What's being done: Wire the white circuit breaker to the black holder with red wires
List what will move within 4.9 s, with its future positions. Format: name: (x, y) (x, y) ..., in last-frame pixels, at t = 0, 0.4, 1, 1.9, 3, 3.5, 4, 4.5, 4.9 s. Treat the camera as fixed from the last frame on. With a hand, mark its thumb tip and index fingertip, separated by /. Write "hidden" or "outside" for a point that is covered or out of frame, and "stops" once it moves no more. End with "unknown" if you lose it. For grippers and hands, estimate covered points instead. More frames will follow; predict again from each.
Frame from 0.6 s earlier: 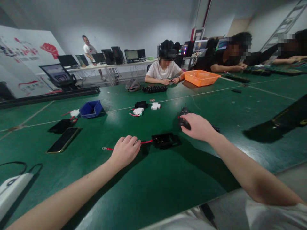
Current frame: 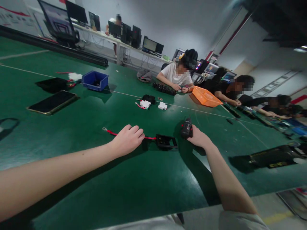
black cordless drill: (187, 130) (190, 130) (231, 146) (219, 151) stops
right hand: (187, 137)/(189, 126) (186, 135)/(193, 122) (223, 143)/(211, 155) (205, 150)/(201, 161) (203, 149)/(202, 163) stops

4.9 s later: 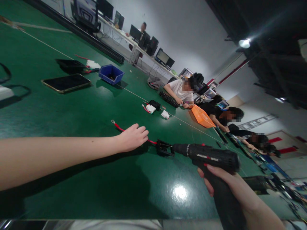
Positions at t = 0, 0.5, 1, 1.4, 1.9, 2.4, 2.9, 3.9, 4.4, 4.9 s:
black cordless drill: (213, 166) (213, 167) (213, 166) (213, 165) (222, 169) (197, 141) (184, 143) (186, 145) (196, 150) (196, 150)
right hand: (204, 161)/(201, 175) (204, 162)/(199, 174) (206, 161)/(198, 171) (206, 160)/(199, 172) (213, 162)/(203, 169) (189, 140)/(191, 135) (181, 147)/(186, 135) (184, 150)/(183, 140) (170, 157)/(169, 144) (167, 153)/(167, 141)

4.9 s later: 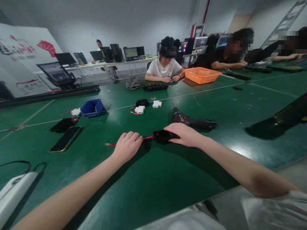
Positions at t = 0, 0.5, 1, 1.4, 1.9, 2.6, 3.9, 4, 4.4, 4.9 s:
left hand: (141, 140)/(141, 138) (139, 137)/(140, 132) (156, 170)/(164, 156) (157, 172)/(164, 151) (156, 171)/(163, 150) (155, 165)/(161, 148) (153, 163)/(154, 165) (152, 162)/(153, 165) (151, 152)/(152, 158) (152, 155)/(156, 159)
right hand: (170, 140)/(163, 130) (165, 136)/(160, 125) (158, 168)/(151, 161) (156, 170)/(146, 168) (156, 169)/(151, 172) (155, 163)/(154, 170) (166, 148)/(167, 152) (166, 149)/(165, 152) (158, 146)/(158, 147) (158, 143)/(159, 145)

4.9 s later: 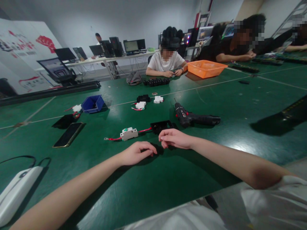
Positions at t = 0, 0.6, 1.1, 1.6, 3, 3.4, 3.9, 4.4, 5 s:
right hand: (160, 140)/(161, 141) (171, 137)/(182, 140) (168, 145)/(178, 146) (171, 167)/(179, 166) (167, 165)/(175, 165) stops

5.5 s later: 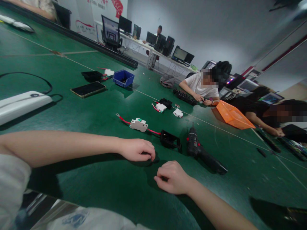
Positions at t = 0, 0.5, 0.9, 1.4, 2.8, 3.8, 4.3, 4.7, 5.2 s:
left hand: (150, 159)/(153, 164) (152, 158)/(153, 164) (152, 156)/(153, 162) (153, 157)/(152, 162) (154, 154)/(148, 159) stops

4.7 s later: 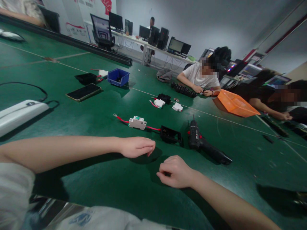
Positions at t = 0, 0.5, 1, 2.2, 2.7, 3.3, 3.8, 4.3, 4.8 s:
left hand: (154, 150)/(148, 156) (153, 150)/(148, 156) (153, 151)/(148, 156) (154, 148)/(150, 154) (155, 150)/(151, 154) (155, 149)/(151, 154) (154, 150)/(151, 154) (161, 134)/(166, 130) (160, 140)/(165, 131)
right hand: (158, 174)/(165, 178) (158, 174)/(165, 178) (158, 174)/(165, 178) (146, 174)/(154, 178) (132, 177)/(134, 177) (132, 173)/(131, 173) stops

